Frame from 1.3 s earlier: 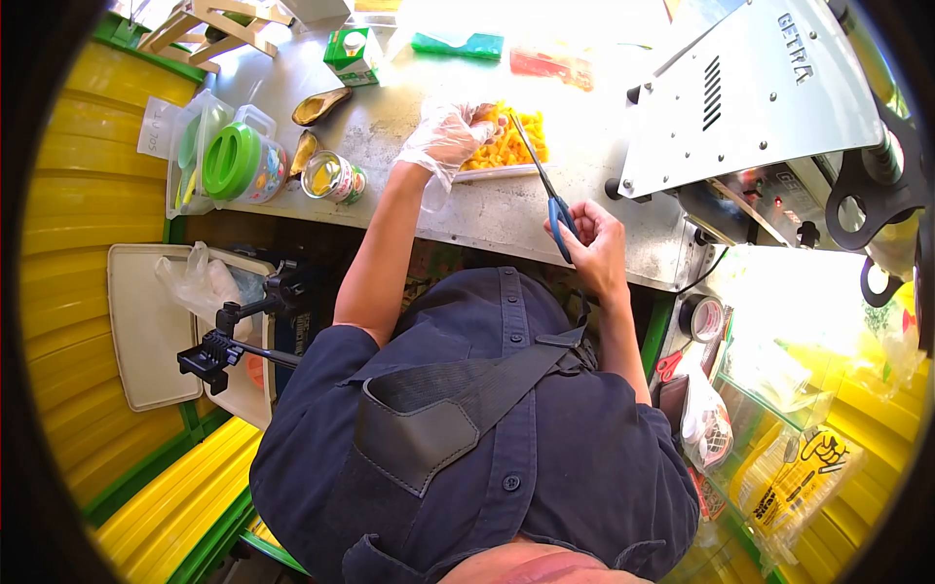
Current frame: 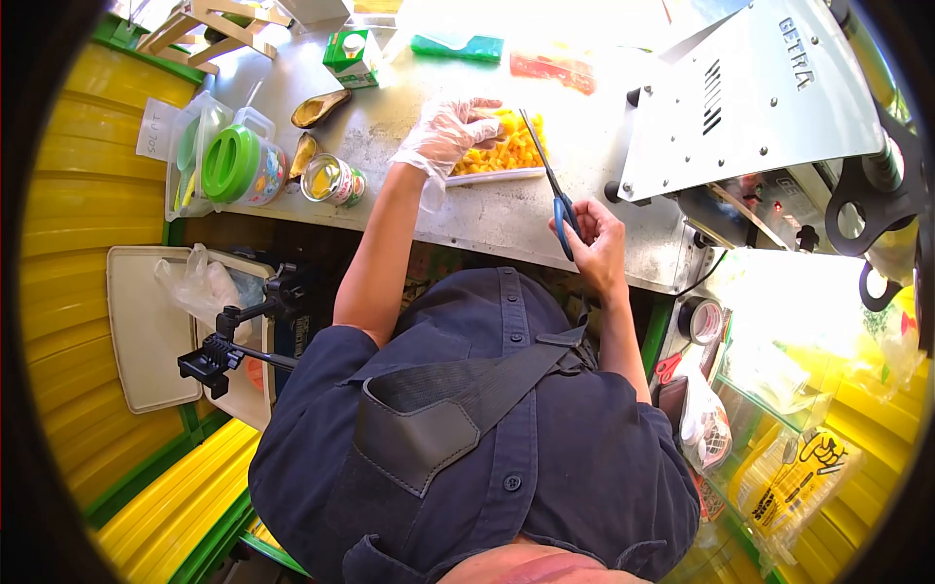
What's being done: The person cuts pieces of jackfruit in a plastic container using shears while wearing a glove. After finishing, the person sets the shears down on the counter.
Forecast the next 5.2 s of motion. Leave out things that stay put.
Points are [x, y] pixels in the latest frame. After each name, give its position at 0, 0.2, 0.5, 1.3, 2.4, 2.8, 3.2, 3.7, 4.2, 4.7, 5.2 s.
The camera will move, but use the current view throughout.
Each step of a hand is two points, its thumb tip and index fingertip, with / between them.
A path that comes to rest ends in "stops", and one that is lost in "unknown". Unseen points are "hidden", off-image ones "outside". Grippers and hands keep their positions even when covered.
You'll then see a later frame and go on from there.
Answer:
blue-handled shears: [558, 194] [551, 191] [544, 188] [547, 190] [571, 180] [552, 169] [570, 173] [555, 187] [542, 187] [548, 195] [554, 194]
left hand: [503, 122]/[502, 105] [505, 123]/[508, 107] [504, 128]/[504, 110] [509, 130]/[508, 111] [484, 128]/[481, 102] [479, 125]/[472, 103] [480, 120]/[476, 102] [488, 119]/[491, 97] [500, 118]/[499, 100] [503, 121]/[493, 102] [493, 128]/[485, 104]
right hand: [559, 221]/[562, 217] [551, 222]/[560, 214] [546, 220]/[564, 208] [547, 220]/[560, 213] [589, 199]/[615, 187] [567, 185]/[596, 174] [583, 194]/[609, 190] [560, 215]/[567, 215] [545, 216]/[550, 210] [551, 220]/[552, 217] [561, 223]/[563, 222]

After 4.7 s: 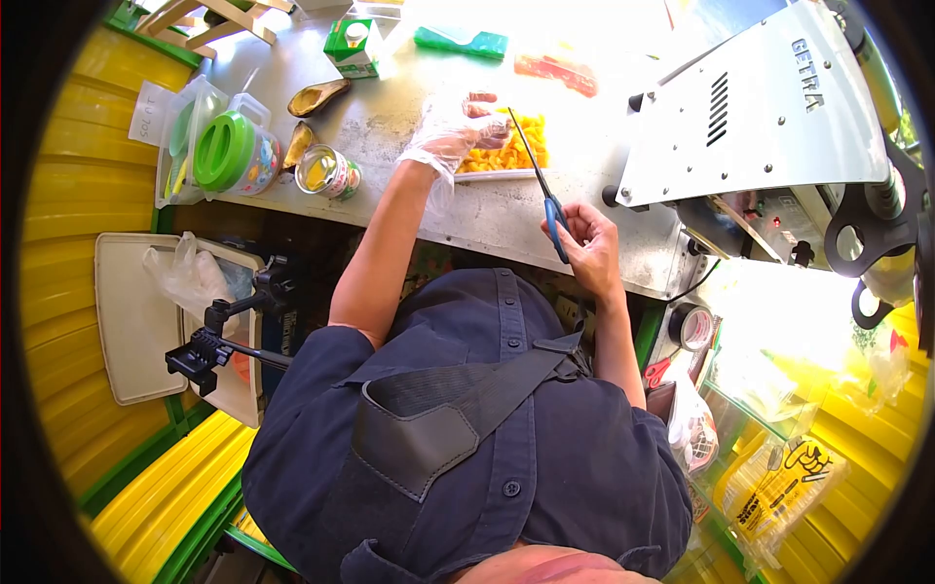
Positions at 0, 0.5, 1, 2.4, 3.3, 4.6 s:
blue-handled shears: [548, 197] [554, 197] [561, 188] [574, 186] [568, 192] [543, 195]
left hand: [507, 121]/[497, 100] [496, 126]/[489, 102] [463, 118]/[470, 108] [472, 125]/[484, 119] [494, 106]/[496, 100] [504, 111]/[505, 106]
right hand: [551, 223]/[551, 220] [560, 226]/[561, 225] [567, 213]/[587, 215] [577, 212]/[593, 219] [571, 217]/[572, 224] [532, 223]/[544, 217]

